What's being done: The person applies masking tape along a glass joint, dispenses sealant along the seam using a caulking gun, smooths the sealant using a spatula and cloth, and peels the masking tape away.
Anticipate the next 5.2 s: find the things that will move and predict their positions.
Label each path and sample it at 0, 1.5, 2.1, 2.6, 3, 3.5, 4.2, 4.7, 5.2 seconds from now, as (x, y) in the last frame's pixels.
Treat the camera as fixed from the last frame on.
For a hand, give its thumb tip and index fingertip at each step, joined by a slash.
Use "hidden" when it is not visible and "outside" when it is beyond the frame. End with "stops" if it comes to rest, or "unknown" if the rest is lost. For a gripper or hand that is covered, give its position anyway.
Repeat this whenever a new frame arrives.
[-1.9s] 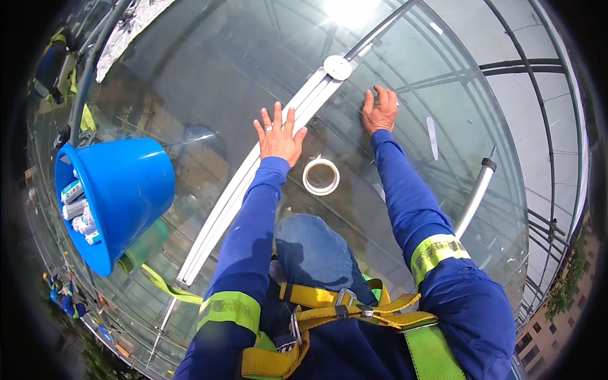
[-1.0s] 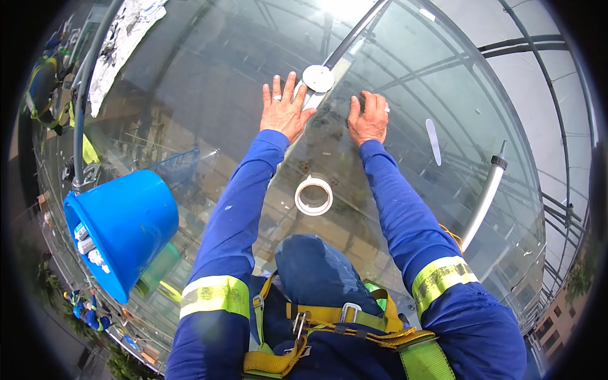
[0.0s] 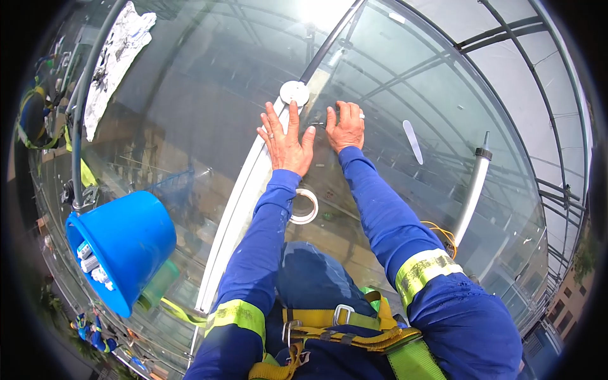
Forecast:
white masking tape roll: (302, 206) (302, 206) (302, 206) (309, 200) (269, 313) (286, 352) (325, 256) (344, 197) (342, 208)
short piece of masking tape: hidden hidden hidden hidden hidden hidden outside (249, 204) (283, 135)
left hand: (312, 130)/(292, 102) (288, 360)/(282, 357) (277, 353)/(269, 350) (268, 355)/(260, 351) (240, 346)/(255, 328) outside/(267, 373) outside (261, 223)/(241, 192) (280, 148)/(280, 124)
right hand: (331, 110)/(339, 104) outside outside (315, 239)/(313, 232) (291, 362)/(285, 360) outside outside/(292, 375) (319, 226)/(315, 204) (299, 137)/(297, 135)

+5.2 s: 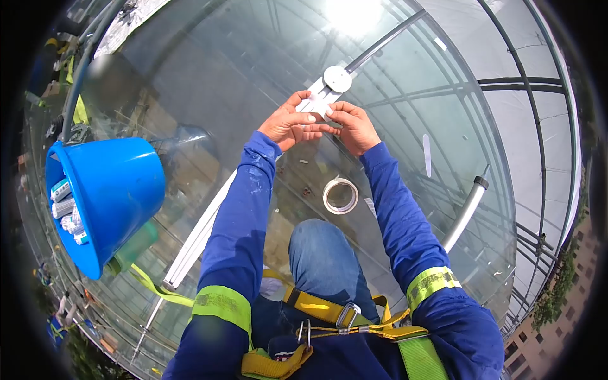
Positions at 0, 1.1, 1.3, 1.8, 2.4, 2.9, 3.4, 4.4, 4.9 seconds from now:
short piece of masking tape: (316, 105) (328, 94) (328, 94) (330, 93) (332, 92) (332, 92) (325, 91) (359, 85) (359, 85)
left hand: (315, 115)/(314, 96) (314, 88)/(316, 84) (314, 88)/(316, 84) (317, 86)/(319, 75) (318, 83)/(318, 81) (323, 91)/(315, 85) (317, 90)/(309, 86) (258, 317)/(251, 313) (260, 322)/(254, 312)
right hand: (332, 111)/(328, 110) (328, 101)/(337, 93) (329, 99)/(339, 93) (332, 100)/(341, 93) (333, 100)/(342, 92) (335, 97)/(349, 91) (326, 95)/(342, 91) (442, 291)/(457, 295) (326, 220)/(329, 211)

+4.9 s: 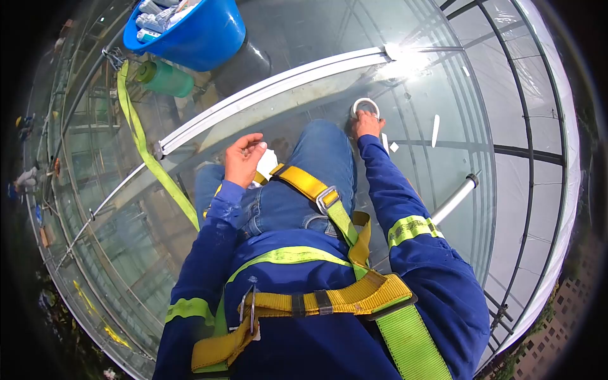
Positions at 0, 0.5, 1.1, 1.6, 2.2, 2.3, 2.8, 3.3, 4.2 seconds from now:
white masking tape roll: (365, 111) (236, 145) (219, 226) (233, 177) (245, 141) stops
short piece of masking tape: hidden hidden (139, 323) (132, 266) (122, 190) (120, 176) (140, 144) (146, 135) (146, 136)
left hand: (264, 146)/(262, 138) (202, 136)/(214, 130) (170, 277)/(153, 266) (172, 213)/(153, 212) (159, 174)/(164, 171) (155, 166)/(160, 164) (153, 145)/(155, 150) (155, 145)/(152, 141) (156, 140)/(156, 140)
right hand: (352, 120)/(357, 115) (236, 182)/(233, 166) (190, 262)/(186, 246) (188, 226)/(189, 224) (182, 162)/(192, 154) (164, 162)/(171, 163) (163, 157)/(164, 160) (165, 149)/(166, 150) (160, 149)/(161, 151)

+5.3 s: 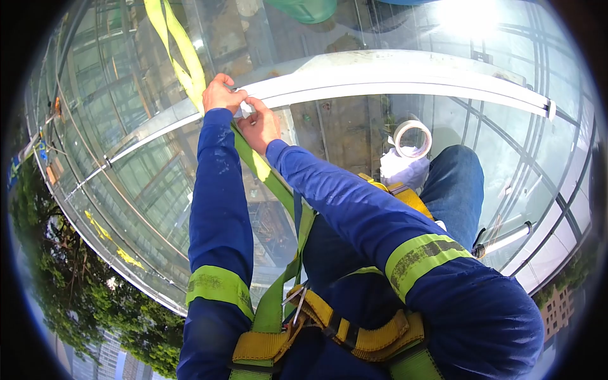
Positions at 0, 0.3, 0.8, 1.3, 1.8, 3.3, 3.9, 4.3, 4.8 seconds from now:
silver caulking gun: (498, 244) (498, 244) (516, 244) (501, 257) (518, 266) (584, 229) (583, 219) (584, 221) (583, 226)
short piece of masking tape: (243, 106) (244, 104) (246, 93) (241, 101) stops
left hand: (242, 93)/(230, 85) (241, 89)/(228, 81) (274, 99)/(254, 87) (412, 228)/(412, 218) (475, 213)/(475, 203) (570, 189)/(565, 185) (570, 182)/(565, 180) stops
right hand: (240, 122)/(248, 101) (242, 135)/(249, 102) (501, 219)/(506, 226) (486, 243)/(485, 253) (496, 260)/(501, 261) (550, 277)/(547, 264) (546, 269)/(542, 261) (549, 270)/(547, 253) (550, 274)/(547, 256)

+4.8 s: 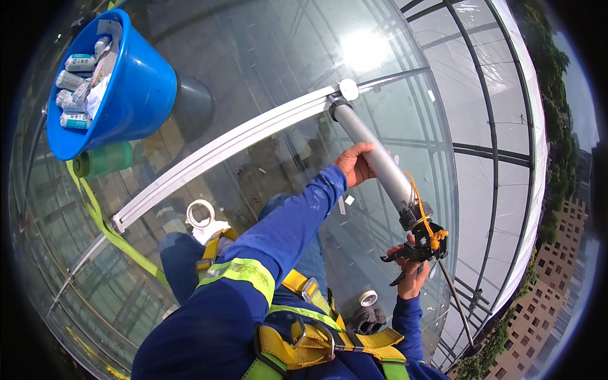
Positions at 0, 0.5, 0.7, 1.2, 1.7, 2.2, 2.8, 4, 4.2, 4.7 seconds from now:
silver caulking gun: (386, 170) (374, 181) (368, 186) (349, 196) (330, 197) (308, 218) (276, 234) (226, 254) (215, 262) (202, 270)
left hand: (371, 146)/(381, 148) (358, 158)/(369, 157) (352, 163)/(363, 161) (332, 176)/(345, 171) (311, 178)/(324, 173) (284, 202)/(301, 190) (250, 219)/(270, 206) (200, 246)/(218, 229) (192, 250)/(209, 232) (179, 260)/(194, 241)
right hand: (418, 263)/(411, 242) (409, 273)/(398, 260) (404, 279)/(394, 265) (392, 288)/(385, 269) (386, 281)/(379, 268) (369, 300)/(364, 284) (344, 311)/(340, 292) (299, 324)/(307, 297) (279, 334)/(287, 301) (270, 337)/(277, 309)

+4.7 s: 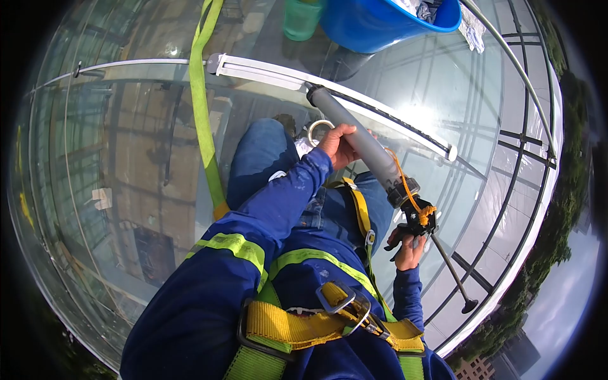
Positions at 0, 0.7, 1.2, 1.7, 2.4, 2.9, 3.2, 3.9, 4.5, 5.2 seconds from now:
silver caulking gun: (372, 152) (335, 136) (309, 116) (295, 102) (270, 98) (269, 98) (275, 104) (330, 122) (361, 149) (409, 173)
left hand: (353, 127)/(363, 129) (310, 115)/(325, 112) (283, 99)/(301, 95) (267, 87)/(287, 82) (243, 83)/(264, 80) (244, 84)/(262, 79) (249, 89)/(265, 84) (306, 98)/(322, 100) (343, 122)/(355, 129) (399, 148)/(399, 150)
right hand: (411, 237)/(402, 224) (389, 227)/(384, 208) (373, 206)/(373, 191) (368, 190)/(364, 177) (335, 172)/(330, 161) (333, 168)/(329, 165) (341, 179)/(339, 180) (381, 208)/(374, 204) (402, 245)/(388, 235) (434, 252)/(415, 246)

